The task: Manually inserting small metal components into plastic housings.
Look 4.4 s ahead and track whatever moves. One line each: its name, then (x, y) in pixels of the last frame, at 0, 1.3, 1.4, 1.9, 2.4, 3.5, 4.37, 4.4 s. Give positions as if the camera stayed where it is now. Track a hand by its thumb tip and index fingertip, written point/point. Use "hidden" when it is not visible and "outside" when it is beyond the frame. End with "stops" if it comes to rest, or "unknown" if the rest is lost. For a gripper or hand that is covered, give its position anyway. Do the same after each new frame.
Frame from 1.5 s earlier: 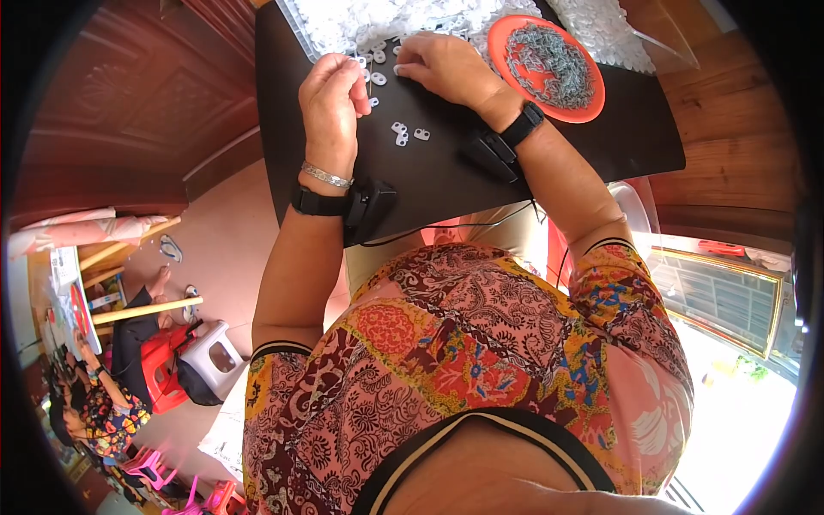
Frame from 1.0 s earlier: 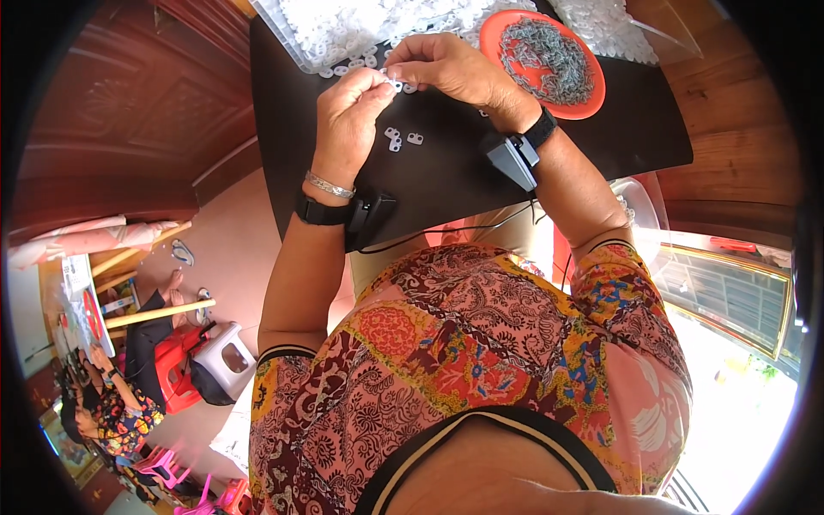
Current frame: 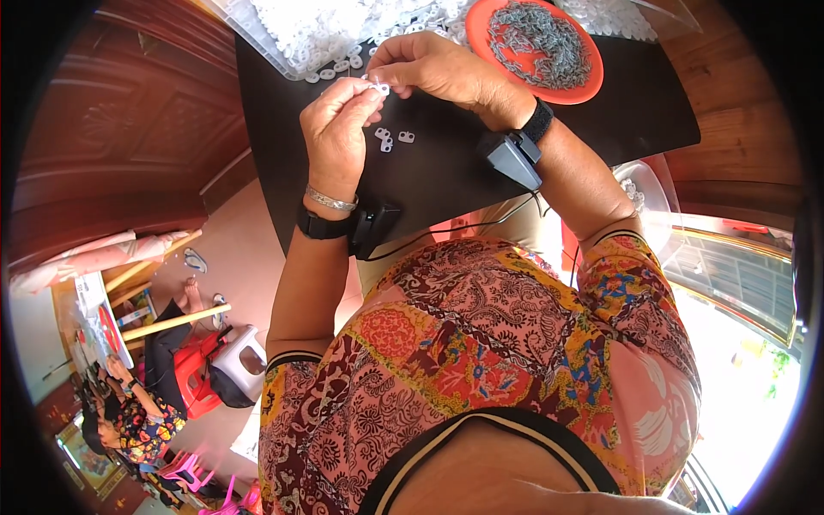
small white plastic insert: (382, 89) (348, 86) (347, 84) (362, 79) (350, 80) (324, 85) (313, 86) (313, 85)
white oval plastic housing: (369, 80) (359, 81) (364, 85) (373, 84) (362, 85) (352, 89) (344, 85) (344, 85)
left hand: (376, 90)/(381, 93) (338, 87)/(354, 86) (335, 86)/(350, 88) (350, 80)/(363, 80) (338, 85)/(351, 83) (307, 87)/(327, 93) (292, 89)/(315, 93) (293, 89)/(316, 93)
right hand: (369, 79)/(370, 84) (369, 77)/(360, 75) (372, 80)/(360, 76) (373, 76)/(370, 67) (376, 76)/(372, 68) (366, 90)/(366, 90) (357, 88)/(354, 91) (357, 89)/(353, 91)

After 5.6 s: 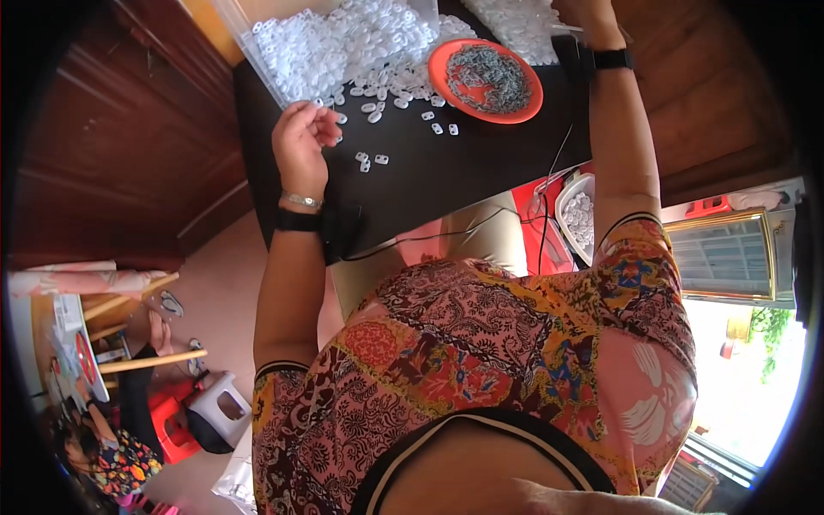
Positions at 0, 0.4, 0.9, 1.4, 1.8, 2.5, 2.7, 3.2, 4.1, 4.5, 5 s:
small white plastic insert: (318, 103) (312, 103) (318, 102) (318, 104) (320, 106) (331, 116) (329, 120) (330, 120) (349, 134) stops
white oval plastic housing: hidden hidden hidden (368, 102) (353, 107) (346, 109) (340, 122) (346, 110) (345, 117) (347, 114) (346, 127)
left hand: (307, 105)/(319, 107) (304, 107)/(314, 109) (310, 104)/(318, 106) (310, 109)/(319, 109) (312, 110)/(322, 111) (318, 115)/(333, 121) (318, 122)/(332, 128) (316, 122)/(333, 127) (339, 131)/(345, 147) stops
right hand: outside (373, 84)/(373, 78) (374, 106)/(376, 98) (380, 99)/(373, 91) (359, 104)/(357, 98) (356, 110)/(338, 104) (349, 127)/(334, 120) (352, 105)/(342, 106) (352, 108)/(344, 110) (353, 106)/(345, 108) (356, 122)/(348, 122)

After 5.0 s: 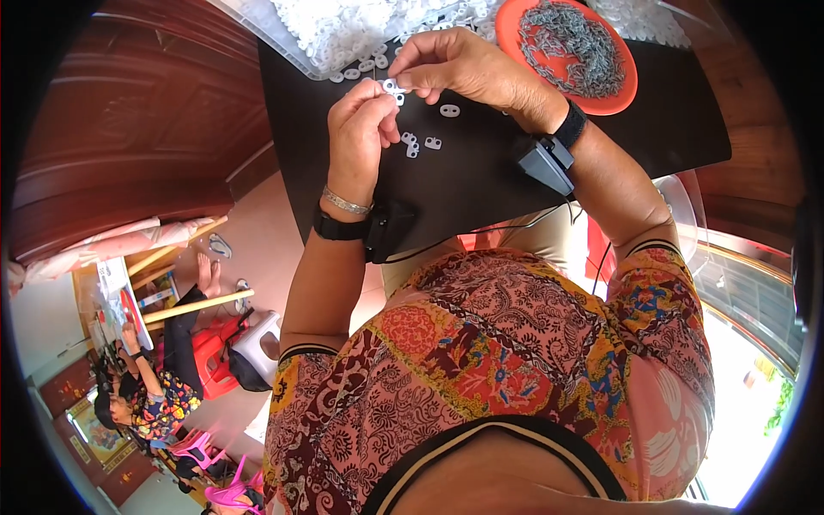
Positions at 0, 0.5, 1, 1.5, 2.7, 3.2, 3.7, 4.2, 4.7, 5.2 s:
small white plastic insert: (398, 98) (383, 88) (383, 81) (384, 86) (377, 89) (381, 91) (367, 94) (369, 115) (367, 113) (364, 104)
white oval plastic housing: (391, 86) (386, 80) (383, 74) (378, 75) (375, 78) (378, 80) (365, 85) (369, 105) (369, 104) (364, 96)
left hand: (388, 97)/(393, 113) (373, 87)/(386, 95) (380, 86)/(390, 94) (380, 93)/(385, 96) (380, 93)/(384, 98) (384, 99)/(367, 79) (374, 101)/(359, 82) (376, 120)/(363, 95) (377, 116)/(365, 93) (365, 107)/(357, 96)
right hand: (402, 81)/(394, 81) (390, 105)/(374, 78) (391, 79)/(368, 60) (390, 73)/(379, 69) (387, 95)/(373, 82) (389, 89)/(376, 82) (384, 100)/(356, 79) (390, 119)/(364, 95) (390, 113)/(360, 95) (390, 100)/(359, 90)

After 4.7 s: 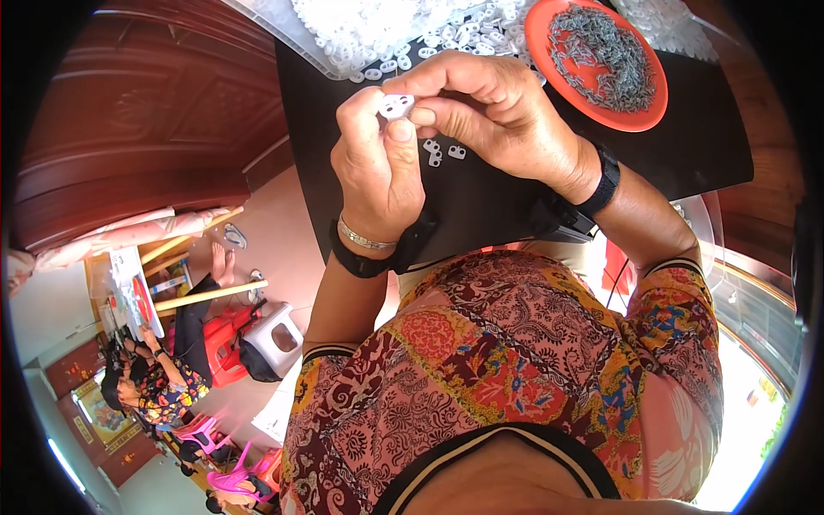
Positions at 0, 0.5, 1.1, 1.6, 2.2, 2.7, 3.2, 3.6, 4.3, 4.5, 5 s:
small white plastic insert: (394, 113) (391, 103) (395, 91) hidden hidden hidden hidden hidden hidden hidden hidden
white oval plastic housing: (397, 104) (391, 95) (396, 85) hidden hidden hidden hidden hidden hidden hidden hidden
left hand: (404, 117)/(392, 92) (392, 106)/(383, 94) (391, 96)/(393, 101) (384, 74)/(383, 80) (391, 55)/(397, 65) (402, 56)/(405, 62) (424, 59)/(423, 67) (417, 58)/(417, 65) (413, 57)/(422, 70) (418, 61)/(421, 68) (420, 69)/(423, 76)
right hand: (419, 114)/(388, 95) (418, 100)/(386, 88) (407, 92)/(396, 88) unknown

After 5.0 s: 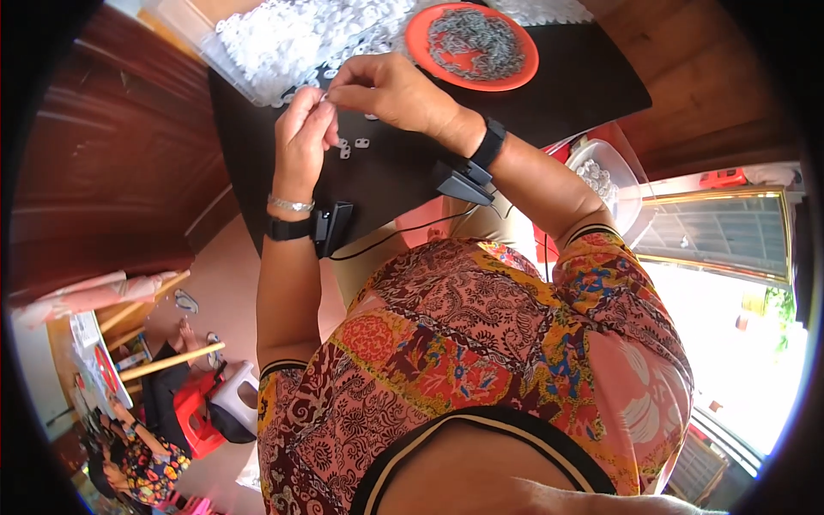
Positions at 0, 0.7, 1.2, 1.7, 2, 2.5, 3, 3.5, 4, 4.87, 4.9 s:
small white plastic insert: (323, 98) (316, 100) (314, 100) (319, 99) (318, 97) (307, 98) (309, 99) (310, 98) (311, 97) stops
left hand: (330, 102)/(334, 108) (315, 99)/(324, 106) (313, 100)/(321, 107) (317, 100)/(324, 107) (317, 98)/(324, 106) (303, 100)/(315, 109) (306, 100)/(317, 108) unknown
right hand: (333, 97)/(337, 97) (447, 42)/(444, 40) (459, 38)/(457, 39) (447, 50)/(446, 46) (444, 45)/(446, 44) (458, 35)/(454, 36) (457, 52)/(459, 49) (471, 56)/(467, 55) (470, 54)/(463, 49) (298, 79)/(310, 86) (297, 80)/(309, 88)

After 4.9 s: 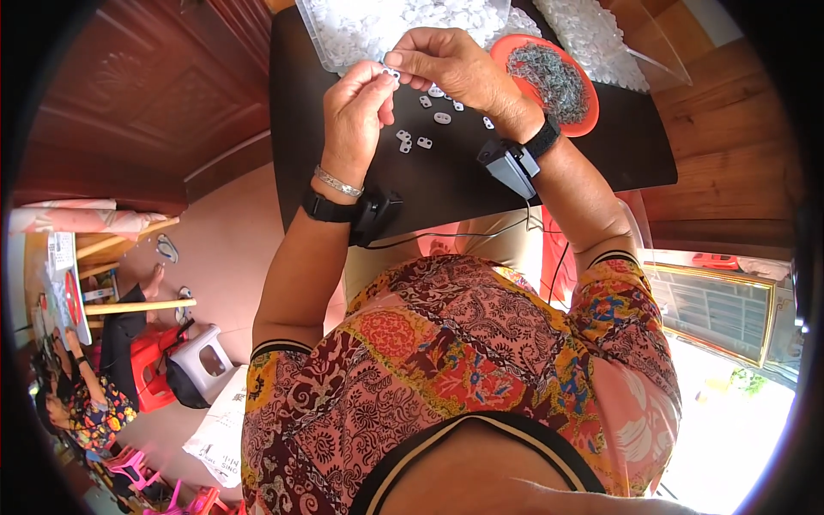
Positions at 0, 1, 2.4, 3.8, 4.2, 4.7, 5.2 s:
small white plastic insert: (391, 73) hidden (366, 74) (385, 92) (383, 93) stops
white oval plastic housing: hidden hidden (384, 62) (385, 74) (381, 74) (383, 73) (378, 80)
left hand: (391, 73)/(397, 86) (389, 78)/(398, 90) (352, 74)/(370, 82) (380, 90)/(388, 101) stops
right hand: (387, 58)/(391, 70) (387, 67)/(394, 75) (394, 66)/(376, 50) (399, 67)/(389, 66) (394, 73)/(383, 68) (396, 74)/(390, 69) (390, 88)/(380, 76)

